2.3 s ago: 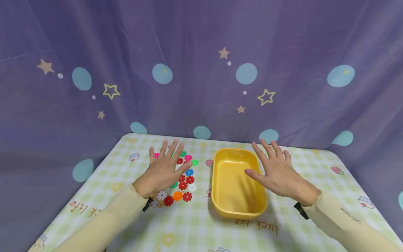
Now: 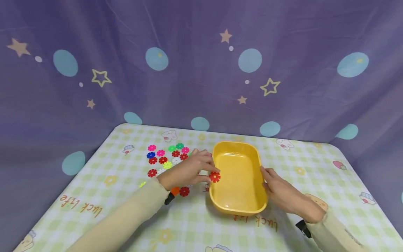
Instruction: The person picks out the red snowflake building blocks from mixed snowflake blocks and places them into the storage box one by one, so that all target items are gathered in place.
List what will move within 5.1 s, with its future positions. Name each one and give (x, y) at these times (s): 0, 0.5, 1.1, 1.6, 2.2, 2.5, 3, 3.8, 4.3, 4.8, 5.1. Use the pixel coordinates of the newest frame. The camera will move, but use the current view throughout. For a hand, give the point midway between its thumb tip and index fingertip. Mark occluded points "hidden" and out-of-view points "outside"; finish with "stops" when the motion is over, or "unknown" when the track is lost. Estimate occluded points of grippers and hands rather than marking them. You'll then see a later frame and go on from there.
red snowflake block: (215, 177) (229, 196) stops
red snowflake block: (179, 181) (179, 181) (179, 181) (179, 181) (179, 181) (179, 181) (181, 181) (181, 181) (220, 169) (231, 183) (231, 183)
left hand: (211, 179) (225, 198) (225, 198) (225, 194) (174, 178) (175, 182) (180, 183) (180, 183) (217, 173) (226, 186) (227, 186)

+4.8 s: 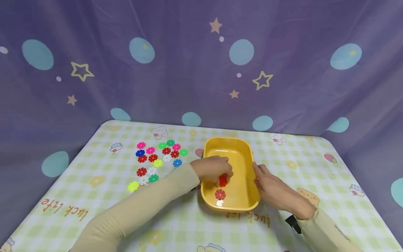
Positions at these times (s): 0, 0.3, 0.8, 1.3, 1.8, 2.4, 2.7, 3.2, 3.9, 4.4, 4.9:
red snowflake block: (175, 190) (175, 190) (175, 190) (175, 190) (177, 189) (179, 189) (197, 170) (222, 169) (221, 168) (218, 171) (218, 171)
left hand: (218, 184) (219, 184) (177, 171) (170, 191) (173, 192) (177, 193) (194, 175) (219, 173) (216, 171) (208, 157) (175, 170)
right hand: (248, 171) (248, 171) (248, 171) (248, 171) (247, 171) (248, 171) (248, 171) (245, 168) (220, 190) (238, 172) (250, 174)

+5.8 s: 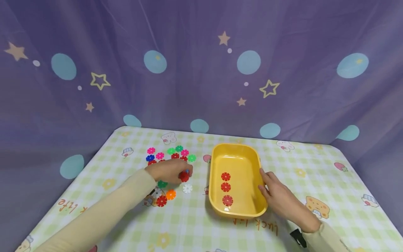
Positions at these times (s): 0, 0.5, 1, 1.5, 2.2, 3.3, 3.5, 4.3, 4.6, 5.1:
red snowflake block: (184, 176) (182, 178) (210, 163) (231, 168) (225, 167) stops
red snowflake block: (175, 156) (175, 156) (175, 156) (175, 156) (175, 156) (175, 156) (175, 155) (178, 151) (196, 150) (225, 157)
left hand: (181, 180) (180, 180) (207, 166) (227, 170) (220, 160) (172, 157) (171, 156) (175, 154) (193, 153) (222, 159)

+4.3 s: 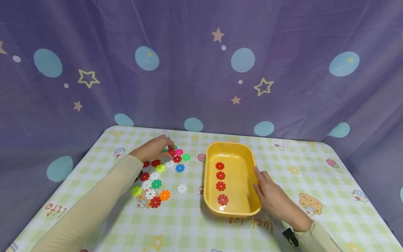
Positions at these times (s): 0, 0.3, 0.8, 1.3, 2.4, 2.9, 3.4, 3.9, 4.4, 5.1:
red snowflake block: (172, 151) (190, 150) (220, 156) (220, 155) (222, 157) (220, 160) stops
left hand: (169, 154) (187, 152) (217, 159) (215, 155) (219, 158) (220, 155) (180, 151) (173, 160) stops

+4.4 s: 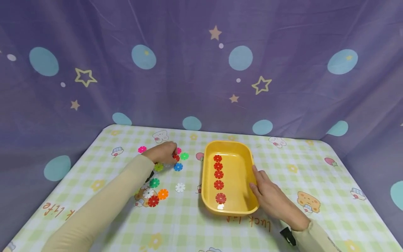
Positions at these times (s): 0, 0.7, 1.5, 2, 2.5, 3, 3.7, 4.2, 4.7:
red snowflake block: (176, 157) (176, 158) (182, 158) (182, 159) (225, 181) (238, 196) stops
left hand: (172, 160) (171, 159) (180, 161) (180, 162) (222, 185) (233, 200) (162, 161) (150, 163) (149, 164)

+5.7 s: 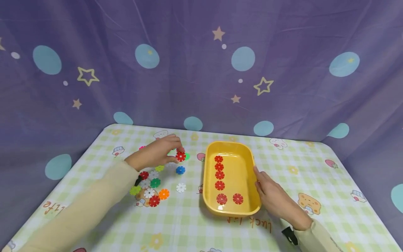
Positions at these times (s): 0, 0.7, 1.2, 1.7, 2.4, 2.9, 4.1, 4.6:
red snowflake block: (181, 156) (231, 184) (236, 186) stops
red snowflake block: (154, 201) (154, 201) (154, 201) (154, 201) (154, 201) (158, 199) (158, 201) (163, 199)
left hand: (177, 160) (226, 186) (231, 186) (204, 169) (156, 199) (156, 201) (154, 204) (159, 202)

